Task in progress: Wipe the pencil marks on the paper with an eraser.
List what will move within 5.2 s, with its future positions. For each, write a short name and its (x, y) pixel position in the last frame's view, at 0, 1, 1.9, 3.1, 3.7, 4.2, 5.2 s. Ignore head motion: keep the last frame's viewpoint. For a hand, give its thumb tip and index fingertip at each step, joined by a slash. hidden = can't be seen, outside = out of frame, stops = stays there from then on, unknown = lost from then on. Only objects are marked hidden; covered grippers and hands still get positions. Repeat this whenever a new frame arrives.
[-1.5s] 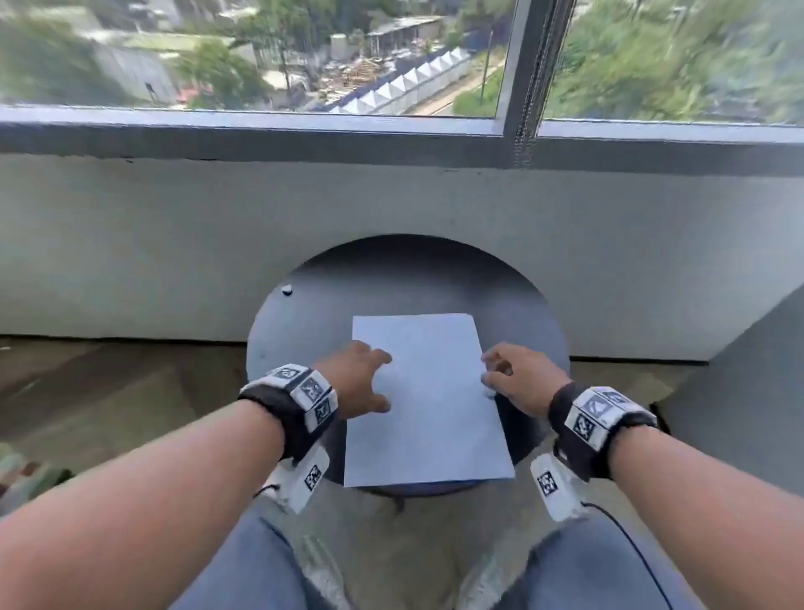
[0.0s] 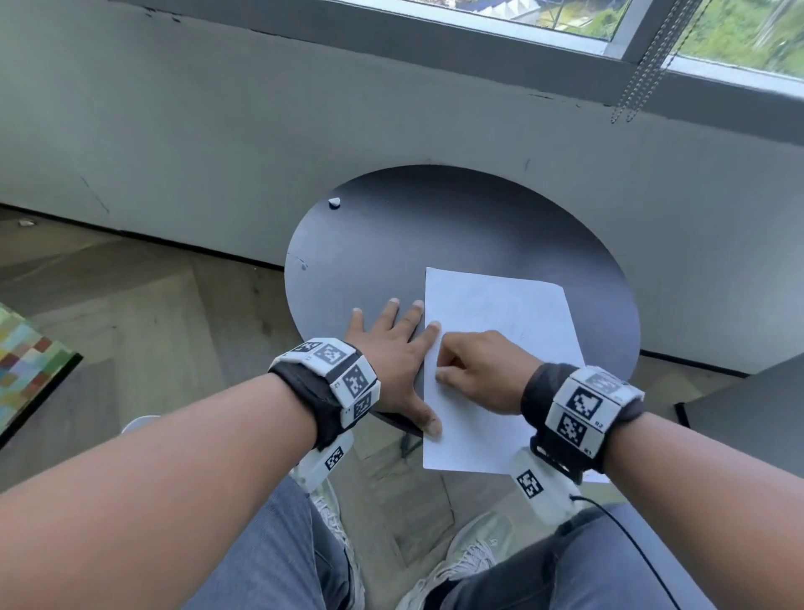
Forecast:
white sheet of paper: (505, 367) (504, 368) (508, 359) (508, 349) (505, 336) stops
right hand: (440, 367)/(446, 370) (451, 361)/(458, 363) (462, 341)/(469, 343) (442, 381)/(451, 381) (446, 331)/(450, 332) (448, 334)/(456, 333) (467, 315)/(474, 316)

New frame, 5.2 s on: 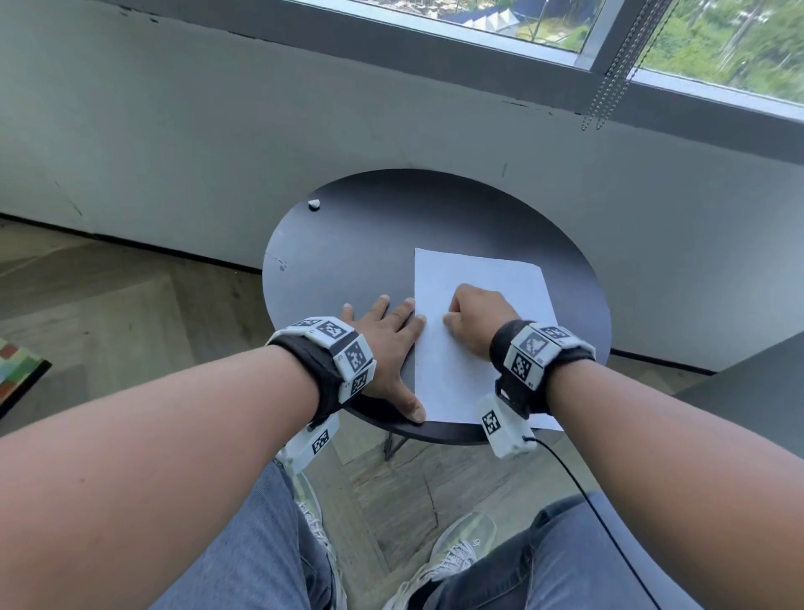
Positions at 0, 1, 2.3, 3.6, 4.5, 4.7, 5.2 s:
left hand: (425, 420)/(421, 316) (432, 420)/(434, 322) (429, 424)/(433, 322) (431, 424)/(445, 327) stops
right hand: (446, 314)/(452, 316) (449, 320)/(455, 322) (456, 326)/(463, 325) (447, 377)/(454, 377) (449, 360)/(457, 361) (447, 410)/(455, 409) (444, 413)/(453, 413)

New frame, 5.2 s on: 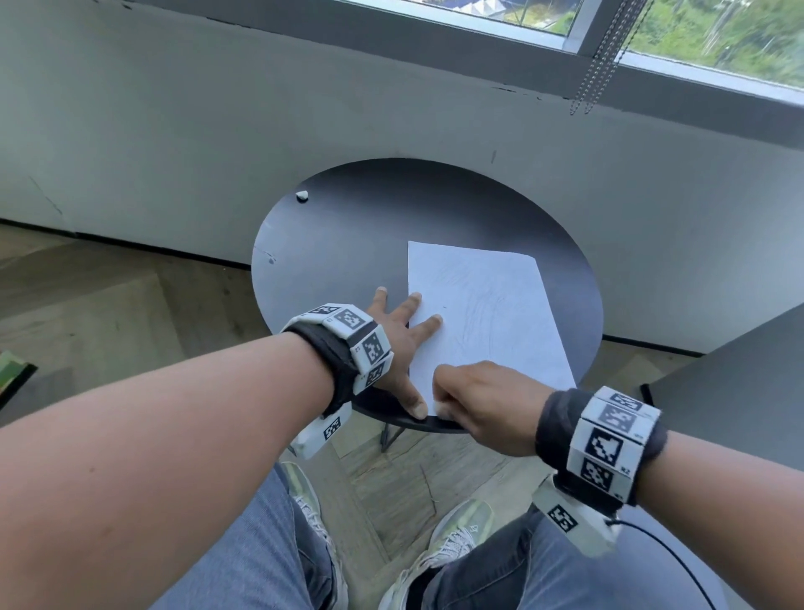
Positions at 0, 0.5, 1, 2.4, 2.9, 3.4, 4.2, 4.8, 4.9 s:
left hand: (426, 417)/(437, 316) (427, 415)/(437, 314) (439, 417)/(434, 320) (431, 416)/(439, 314) (431, 418)/(441, 315) (430, 419)/(440, 314) (429, 419)/(445, 319) (445, 419)/(448, 320) (447, 420)/(450, 319)
right hand: (439, 402)/(448, 401) (460, 324)/(464, 328) (454, 374)/(459, 375) (447, 349)/(456, 352) (443, 389)/(457, 386) (458, 392)/(471, 390) (451, 363)/(460, 357) (457, 387)/(471, 384) (453, 401)/(468, 396)

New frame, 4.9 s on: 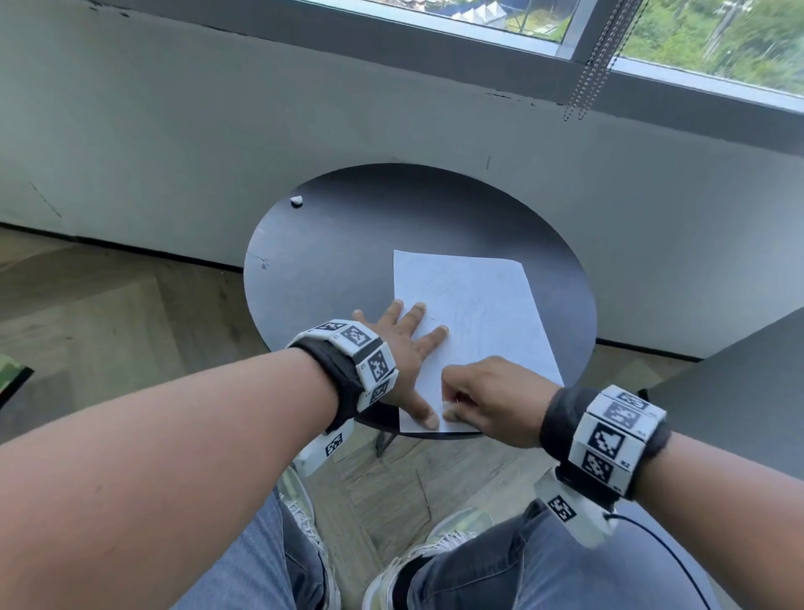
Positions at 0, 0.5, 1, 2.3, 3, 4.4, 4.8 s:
white sheet of paper: (472, 341) (471, 340) (469, 341) (473, 382) stops
right hand: (443, 408)/(457, 403) (453, 405)/(468, 399) (452, 359)/(465, 359) (475, 325)/(482, 327) (469, 322)/(478, 326) (429, 366)/(431, 350) (455, 309)/(461, 314)

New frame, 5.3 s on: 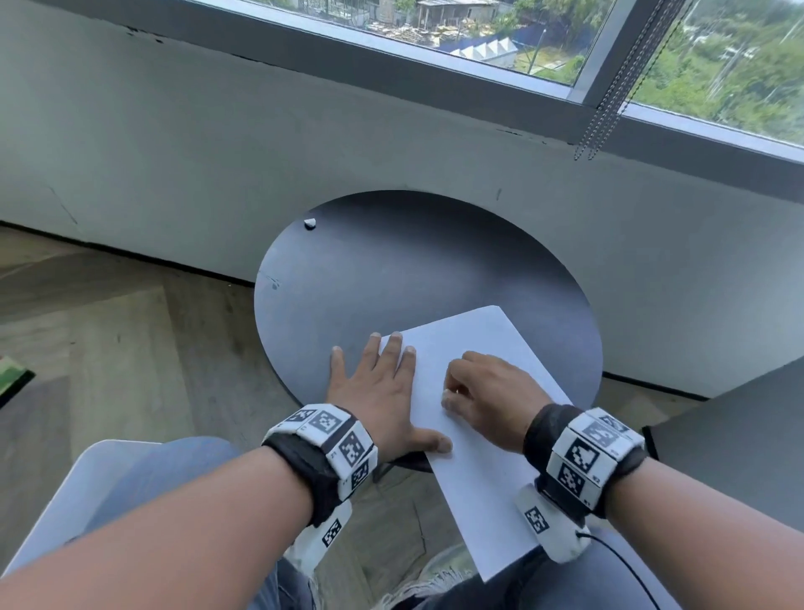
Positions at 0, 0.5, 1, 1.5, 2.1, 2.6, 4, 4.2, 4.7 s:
right hand: (445, 392)/(454, 395) (462, 336)/(469, 340) (435, 402)/(449, 405) (449, 351)/(457, 356) (452, 333)/(460, 337) (454, 333)/(464, 339) (428, 358)/(440, 361) (443, 325)/(451, 329) (428, 342)/(439, 346)

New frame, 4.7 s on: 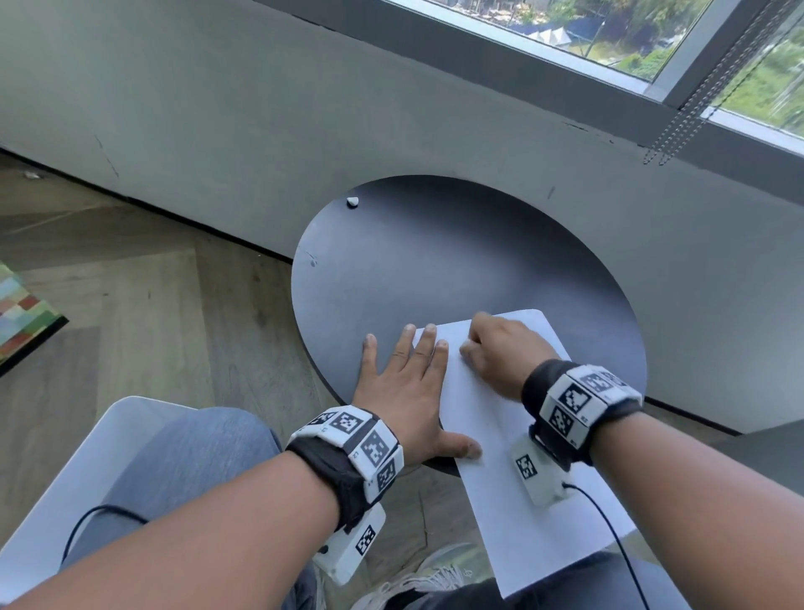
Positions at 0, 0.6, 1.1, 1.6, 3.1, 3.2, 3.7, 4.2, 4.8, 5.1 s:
left hand: (484, 444)/(441, 336) (475, 436)/(436, 333) (473, 413)/(425, 329) (471, 422)/(427, 329) (475, 423)/(430, 333) (470, 422)/(430, 333) (477, 425)/(429, 324) (480, 424)/(431, 324) (470, 425)/(420, 327) (473, 428)/(418, 328)
right hand: (467, 340)/(478, 346) (450, 382)/(463, 387) (480, 326)/(488, 330) (453, 371)/(462, 377) (462, 353)/(472, 359) (451, 384)/(461, 389) (455, 336)/(467, 340) (463, 319)/(475, 324) (433, 376)/(446, 381) (443, 325)/(456, 329)

